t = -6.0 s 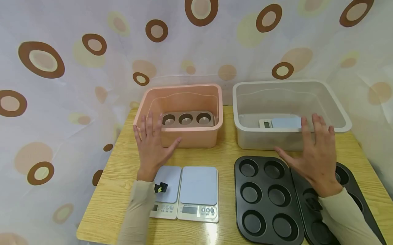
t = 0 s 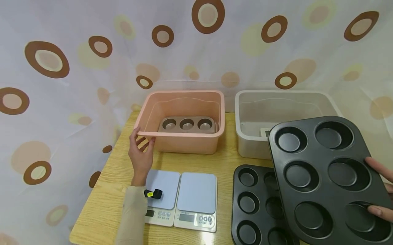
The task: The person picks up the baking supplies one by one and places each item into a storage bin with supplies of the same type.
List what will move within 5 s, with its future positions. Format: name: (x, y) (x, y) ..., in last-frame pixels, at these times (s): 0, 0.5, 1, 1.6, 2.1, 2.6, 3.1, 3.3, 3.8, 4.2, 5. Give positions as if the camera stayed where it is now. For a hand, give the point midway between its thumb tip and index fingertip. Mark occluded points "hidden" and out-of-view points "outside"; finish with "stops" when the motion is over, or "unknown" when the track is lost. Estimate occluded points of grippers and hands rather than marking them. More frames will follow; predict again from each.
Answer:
dark gray six-cup muffin pan: (327, 178) (305, 144) (278, 122) (247, 119) (229, 111) (212, 107) (196, 101) (192, 100) (185, 112) (183, 116) (189, 126)
right hand: (364, 182) (339, 144) (314, 117) (277, 102) (255, 90) (234, 85) (216, 81) (212, 80) (200, 93) (196, 96) (201, 94)

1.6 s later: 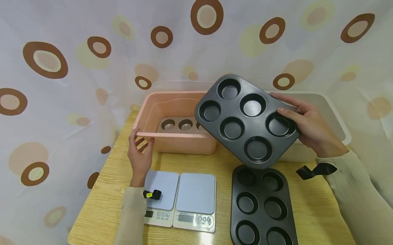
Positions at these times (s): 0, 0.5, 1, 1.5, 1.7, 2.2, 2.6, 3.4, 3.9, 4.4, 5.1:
dark gray six-cup muffin pan: (246, 119) (228, 111) (211, 107) (195, 102) (191, 101) (184, 113) (182, 117) (188, 127) stops
right hand: (275, 103) (253, 91) (233, 86) (214, 82) (210, 81) (199, 93) (195, 97) (200, 95) (205, 98) (211, 100) (239, 124)

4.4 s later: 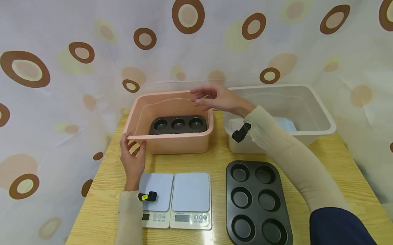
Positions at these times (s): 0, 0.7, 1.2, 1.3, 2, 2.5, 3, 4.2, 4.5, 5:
right hand: (198, 99) (227, 121) (257, 148) (261, 152) (273, 172) (276, 179) (280, 184) (283, 193) (281, 194) (281, 196)

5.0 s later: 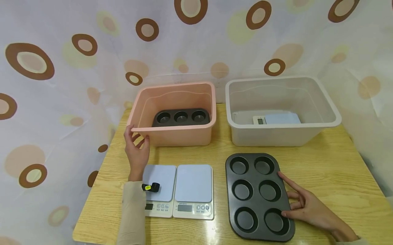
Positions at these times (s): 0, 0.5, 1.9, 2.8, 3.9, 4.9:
dark gray six-cup muffin pan: (257, 193) (257, 193) (252, 184) (242, 162) (209, 109) (185, 79)
right hand: (283, 189) (282, 186) (281, 174) (272, 149) (233, 96) (205, 64)

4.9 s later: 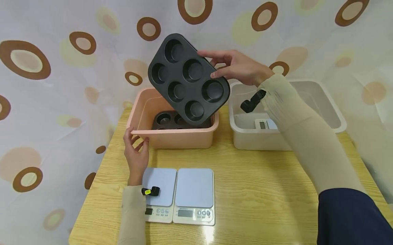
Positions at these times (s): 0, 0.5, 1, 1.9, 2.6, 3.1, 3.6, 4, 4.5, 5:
dark gray six-cup muffin pan: (187, 80) (183, 91) (180, 105) (181, 122) stops
left hand: (148, 131) (148, 131) (148, 132) (148, 132) (148, 132) (147, 132) (139, 138) (140, 148) (149, 162) (152, 171)
right hand: (209, 66) (199, 77) (192, 89) (191, 90) (208, 89) (223, 92) (249, 93) (263, 93) (281, 100) (302, 108)

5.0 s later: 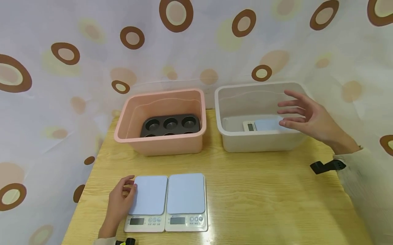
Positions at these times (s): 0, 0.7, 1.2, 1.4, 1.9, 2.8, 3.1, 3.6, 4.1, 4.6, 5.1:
white digital kitchen scale: (147, 203) (148, 203) (147, 202) (147, 202) (146, 197) (147, 195) (146, 196) (142, 193) (154, 187) (185, 181) (205, 167)
left hand: (143, 178) (143, 184) (148, 193) (148, 193) (146, 191) (144, 183) (142, 183) (138, 179) (149, 170) (177, 163) (198, 147)
right hand: (285, 109) (301, 118) (316, 122) (318, 122) (323, 122) (323, 126) (319, 125) (318, 126) (319, 124) stops

